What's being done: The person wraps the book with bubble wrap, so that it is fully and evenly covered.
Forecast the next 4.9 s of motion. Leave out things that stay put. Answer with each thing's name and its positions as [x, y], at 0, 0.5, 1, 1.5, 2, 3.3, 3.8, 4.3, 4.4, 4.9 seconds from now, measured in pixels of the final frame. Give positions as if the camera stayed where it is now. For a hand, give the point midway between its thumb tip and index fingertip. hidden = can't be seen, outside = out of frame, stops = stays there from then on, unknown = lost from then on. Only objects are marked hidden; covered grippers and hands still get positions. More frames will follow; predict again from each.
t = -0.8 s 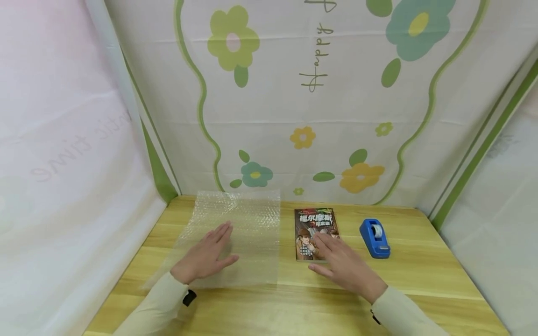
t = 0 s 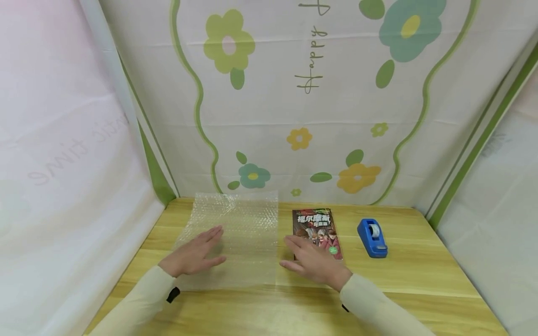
left hand: [221, 246] [212, 246] [203, 252] [202, 259] [203, 260] [204, 264] [205, 269] [207, 269] unknown
right hand: [283, 252] [265, 258] [256, 267] [253, 275] [255, 275] [255, 275] [260, 273] [254, 272] [254, 270] unknown

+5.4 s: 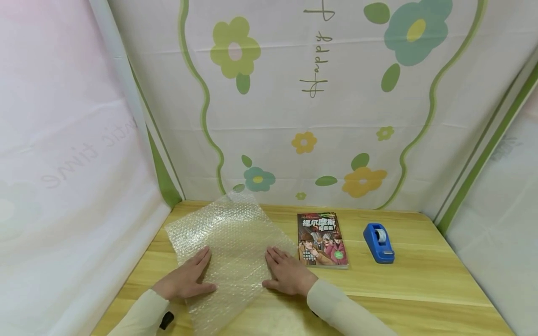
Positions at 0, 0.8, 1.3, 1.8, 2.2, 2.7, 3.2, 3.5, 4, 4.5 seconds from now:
left hand: [211, 272] [209, 274] [208, 273] [223, 258] [249, 249] [273, 234] [286, 224] [291, 226] [296, 227] [299, 235]

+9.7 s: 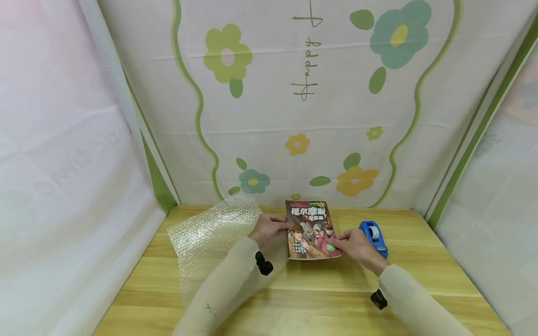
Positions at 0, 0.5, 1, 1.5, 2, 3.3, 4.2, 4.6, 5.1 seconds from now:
illustrated paperback book: [311, 230] [302, 228] [287, 227] [268, 230] [248, 235] [229, 247] [227, 250] stops
left hand: [289, 225] [280, 224] [263, 224] [244, 226] [226, 232] [210, 242] [209, 246] [209, 245] [204, 246]
right hand: [331, 246] [323, 242] [307, 241] [286, 244] [264, 251] [244, 267] stops

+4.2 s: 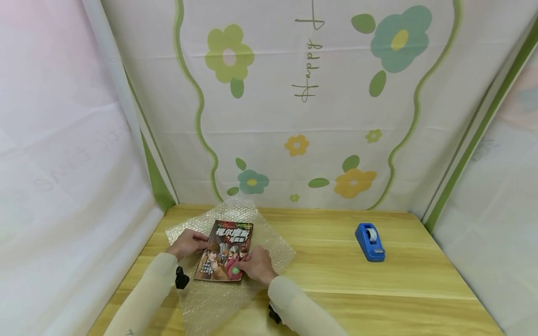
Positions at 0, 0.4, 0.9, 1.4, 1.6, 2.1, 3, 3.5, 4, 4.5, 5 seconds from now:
clear bubble wrap sheet: [225, 258] [225, 258] [225, 258] [225, 258] [225, 258] [227, 259] [242, 260] [259, 261] [274, 260] [281, 257] [282, 258]
illustrated paperback book: [225, 250] [225, 251] [224, 251] [225, 252] [225, 252] [225, 252] [240, 255] [258, 257] [274, 256] [281, 254] [282, 253]
left hand: [207, 246] [207, 245] [202, 245] [197, 244] [197, 247] [198, 253] [213, 258] [230, 260] [246, 258] [255, 255] [254, 253]
right hand: [240, 269] [239, 270] [243, 269] [254, 256] [256, 260] [260, 268] [279, 271] [298, 273] [314, 272] [323, 269] [322, 269]

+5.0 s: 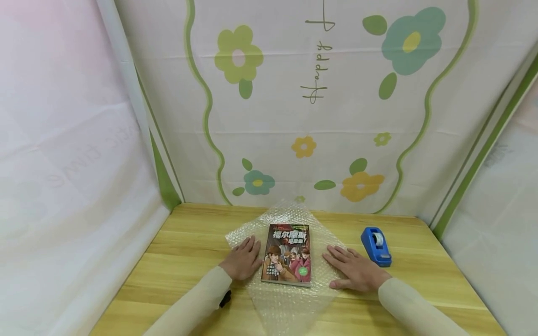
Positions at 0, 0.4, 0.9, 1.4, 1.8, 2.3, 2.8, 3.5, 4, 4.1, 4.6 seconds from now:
left hand: [260, 253] [262, 250] [286, 254] [302, 264] [303, 268] stops
right hand: [328, 270] [335, 264] [349, 256] [356, 257] [360, 256] [354, 262] [351, 260] [332, 245] [319, 242] [320, 241] [330, 254]

